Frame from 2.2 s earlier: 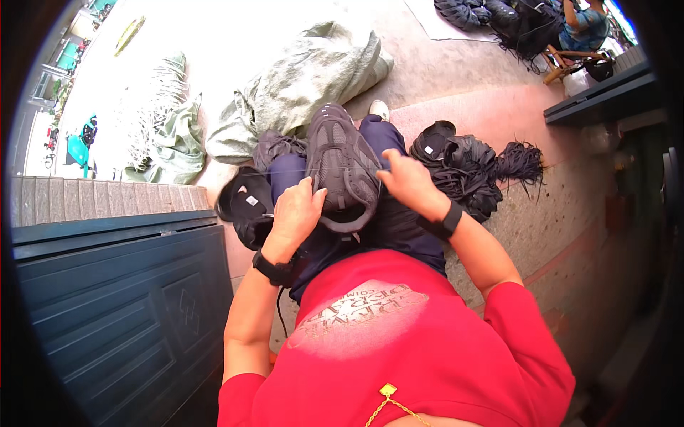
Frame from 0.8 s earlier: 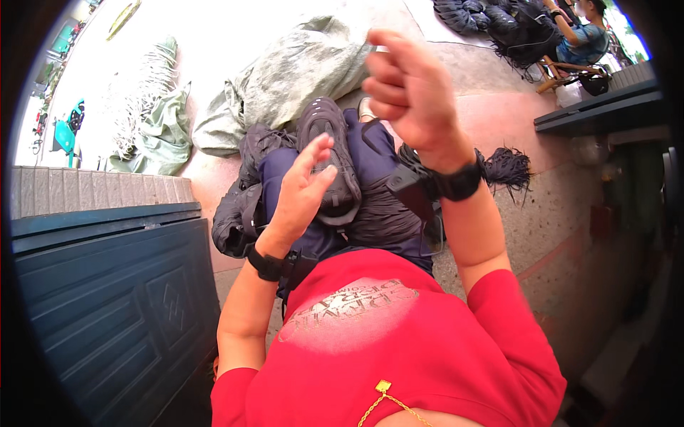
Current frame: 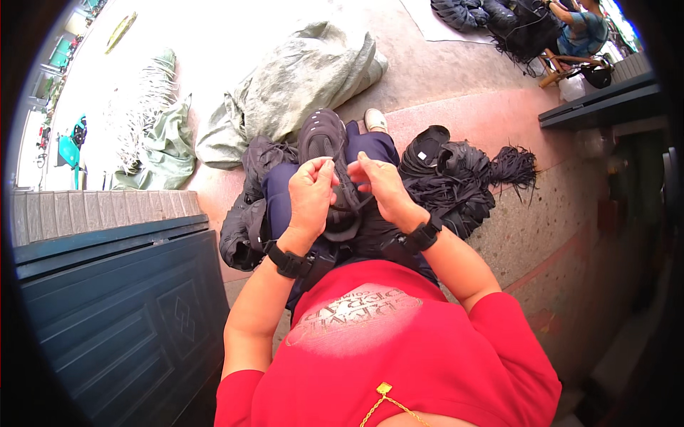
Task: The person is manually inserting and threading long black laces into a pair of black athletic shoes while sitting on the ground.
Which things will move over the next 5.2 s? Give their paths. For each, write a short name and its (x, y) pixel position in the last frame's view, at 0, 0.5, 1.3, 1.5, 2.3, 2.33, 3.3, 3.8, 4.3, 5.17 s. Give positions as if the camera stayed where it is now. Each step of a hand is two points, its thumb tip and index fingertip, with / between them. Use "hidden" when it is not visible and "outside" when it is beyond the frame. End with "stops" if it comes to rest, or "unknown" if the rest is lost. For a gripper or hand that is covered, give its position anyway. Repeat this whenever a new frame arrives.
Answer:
black athletic shoe: (329, 153) (329, 153) (329, 168) (328, 169) (327, 172) (327, 172) (330, 176) (331, 177) (331, 177) (337, 174)
long black shoelace: (346, 184) (344, 172) (322, 160) (323, 162) (326, 163) (326, 163) (316, 167) (328, 166) (334, 172) (342, 173)
left hand: (332, 163)/(335, 163) (307, 191)/(305, 179) (308, 163)/(302, 163) (309, 160)/(305, 161) (315, 172)/(317, 168) (316, 172)/(318, 169) (81, 168)/(81, 174) unknown
right hand: (359, 152)/(350, 164) (376, 129)/(370, 139) (336, 161)/(338, 162) (337, 166)/(339, 165) (336, 168)/(336, 166) (336, 168)/(336, 165) (355, 183)/(352, 164) (632, 135)/(631, 130) (558, 68)/(542, 59) (348, 164)/(346, 164)

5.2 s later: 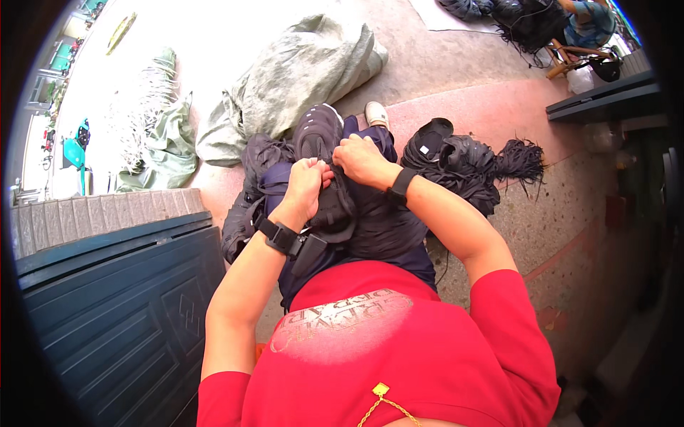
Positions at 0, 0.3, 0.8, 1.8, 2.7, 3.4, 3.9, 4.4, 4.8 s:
long black shoelace: (336, 173) (334, 176) (331, 171) (344, 163) (319, 169) (312, 166) (316, 160) (317, 165) (312, 169)
left hand: (325, 163)/(326, 164) (322, 164)/(324, 163) (329, 174)/(324, 170) (271, 188)/(274, 178) (302, 185)/(304, 184) (302, 168)/(302, 169) (307, 168)/(307, 167) (315, 175)/(308, 167) (309, 179)/(310, 165)
right hand: (342, 163)/(341, 164) (337, 164)/(337, 162) (338, 177)/(343, 166) (630, 224)/(629, 219) (391, 171)/(399, 175) (319, 162)/(324, 156) (318, 162)/(326, 157) (324, 169)/(329, 169) (321, 178)/(324, 175)

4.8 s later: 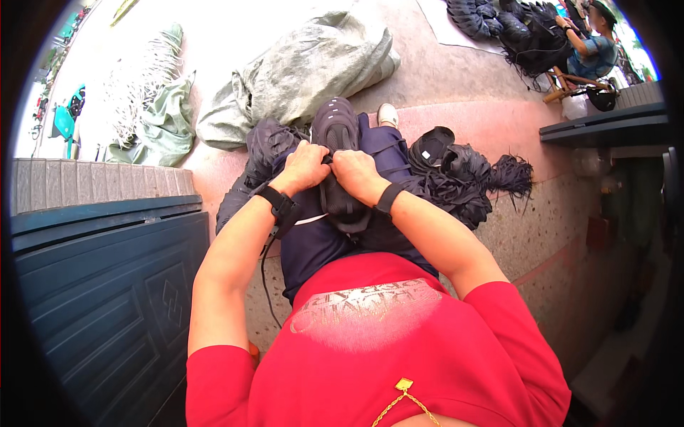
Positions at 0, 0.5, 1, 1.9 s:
black athletic shoe: (338, 165) (344, 161) (348, 148) (348, 148)
long black shoelace: (329, 158) (341, 177) (375, 161) (344, 162)
left hand: (324, 167)/(325, 154) (331, 184)/(337, 170) (378, 177)/(381, 173) (343, 175)/(346, 179)
right hand: (338, 168)/(341, 166) (349, 187)/(359, 188) (393, 147)/(386, 155) (350, 168)/(342, 172)

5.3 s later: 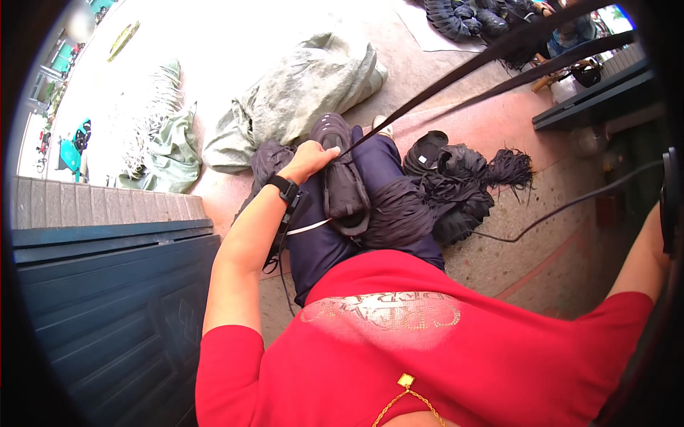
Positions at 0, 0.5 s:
long black shoelace: (353, 146) (373, 153)
left hand: (338, 152)/(322, 164) (362, 168)/(366, 152)

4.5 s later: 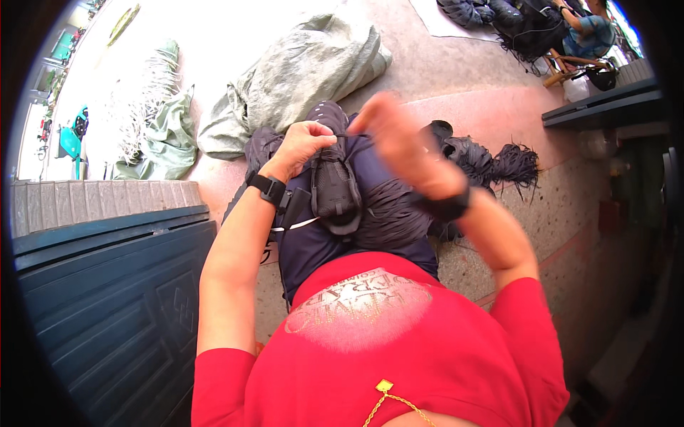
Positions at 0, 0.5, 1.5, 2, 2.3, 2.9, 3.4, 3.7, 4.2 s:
long black shoelace: (335, 149) (349, 159) (322, 156) (344, 153) (341, 157) (332, 166) stops
left hand: (337, 141)/(333, 136) (313, 157)/(316, 151) (302, 158)/(301, 156) (328, 151)/(328, 141) (138, 117)/(137, 129) (217, 146)/(225, 152) (311, 172)/(314, 170) (307, 176)/(305, 176) (314, 171)/(308, 167)

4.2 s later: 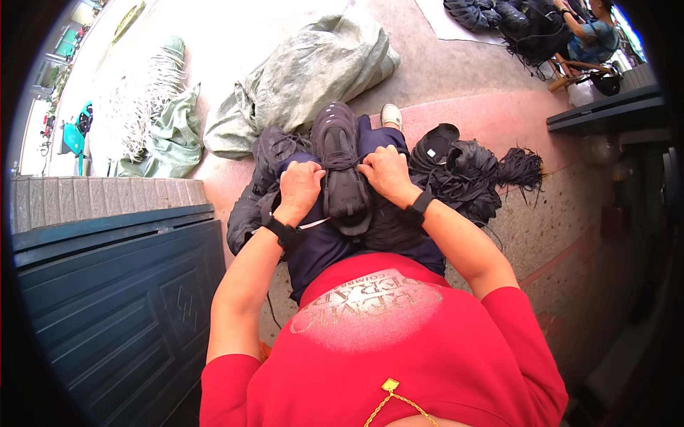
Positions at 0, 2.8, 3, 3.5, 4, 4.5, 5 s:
long black shoelace: (340, 164) (346, 158) (358, 156) (350, 169) (342, 170) stops
left hand: (324, 172)/(318, 168) (307, 162)/(305, 158) (351, 166)/(355, 152) (94, 161)/(93, 163) (283, 165)/(287, 164) (313, 181)/(312, 181) (323, 180)/(319, 178)

